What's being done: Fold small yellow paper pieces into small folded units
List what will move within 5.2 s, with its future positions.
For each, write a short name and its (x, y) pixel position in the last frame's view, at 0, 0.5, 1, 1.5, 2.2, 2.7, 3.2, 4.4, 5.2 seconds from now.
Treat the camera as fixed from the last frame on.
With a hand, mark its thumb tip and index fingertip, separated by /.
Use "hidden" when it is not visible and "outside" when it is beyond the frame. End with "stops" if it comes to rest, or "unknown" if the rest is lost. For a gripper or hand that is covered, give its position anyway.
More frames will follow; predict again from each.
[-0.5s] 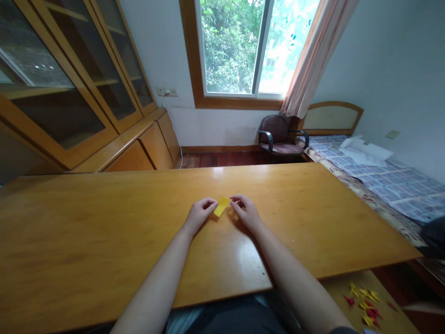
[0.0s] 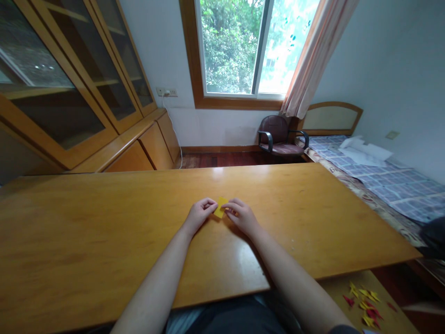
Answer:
left hand: (217, 205)/(216, 207) (218, 207)/(219, 209) (217, 206)/(216, 208) (220, 210)/(220, 210) (221, 209)/(222, 212) (221, 210)/(222, 214) (222, 212)/(223, 218) (222, 212)/(223, 219) (221, 210)/(221, 214)

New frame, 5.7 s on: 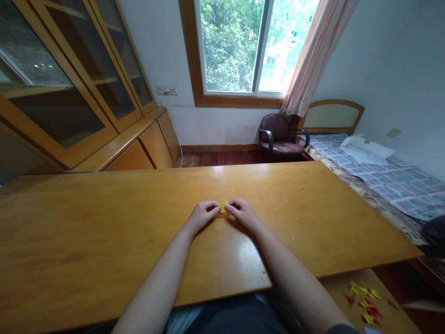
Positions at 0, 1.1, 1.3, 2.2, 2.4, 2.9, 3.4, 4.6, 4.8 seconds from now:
small yellow paper: (223, 207) (223, 208) (223, 208) (222, 208) (223, 213) (219, 221) (221, 216) (223, 209) (222, 208)
left hand: (221, 208)/(221, 212) (220, 208)/(221, 213) (220, 208)/(220, 213) (219, 209)/(219, 213) (218, 213)/(218, 218) (215, 222)/(215, 226) (218, 217)/(218, 223) (219, 208)/(220, 214) (219, 209)/(219, 214)
right hand: (226, 206)/(227, 210) (226, 207)/(227, 211) (226, 207)/(227, 211) (225, 208)/(226, 212) (226, 209)/(226, 215) (228, 223)/(225, 227) (226, 219)/(224, 220) (225, 209)/(226, 215) (225, 209)/(226, 215)

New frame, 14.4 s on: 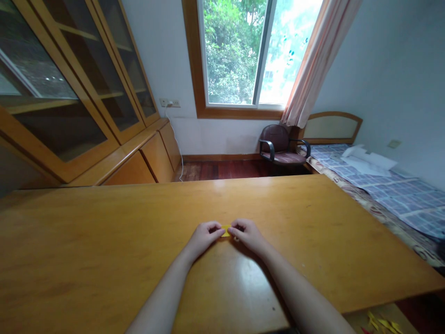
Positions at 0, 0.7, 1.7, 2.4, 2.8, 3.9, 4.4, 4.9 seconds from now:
small yellow paper: (226, 231) (226, 233) (226, 224) (226, 223) (226, 223) (228, 214) (229, 208) (230, 211)
left hand: (225, 230)/(224, 235) (224, 231)/(222, 236) (223, 228)/(224, 233) (222, 227)/(223, 232) (222, 227)/(223, 233) (227, 216)/(225, 219) (228, 207)/(228, 210) (228, 209)/(229, 213)
right hand: (229, 230)/(231, 234) (230, 227)/(232, 236) (231, 225)/(231, 232) (230, 226)/(229, 231) (230, 226)/(229, 231) (231, 216)/(232, 222) (232, 206)/(232, 210) (233, 209)/(234, 215)

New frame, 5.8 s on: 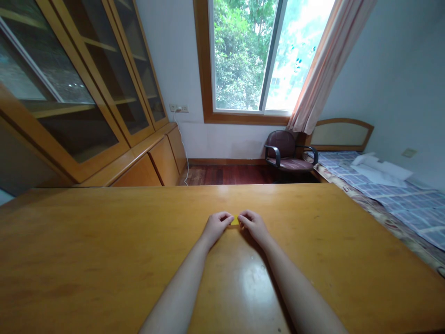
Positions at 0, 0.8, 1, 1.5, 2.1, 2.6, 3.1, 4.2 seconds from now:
left hand: (233, 217)/(233, 222) (232, 216)/(233, 221) (232, 218)/(234, 223) (233, 217)/(234, 222) (234, 220)/(234, 224) (233, 217)/(232, 221) (233, 218)/(233, 222) (227, 212)/(228, 215)

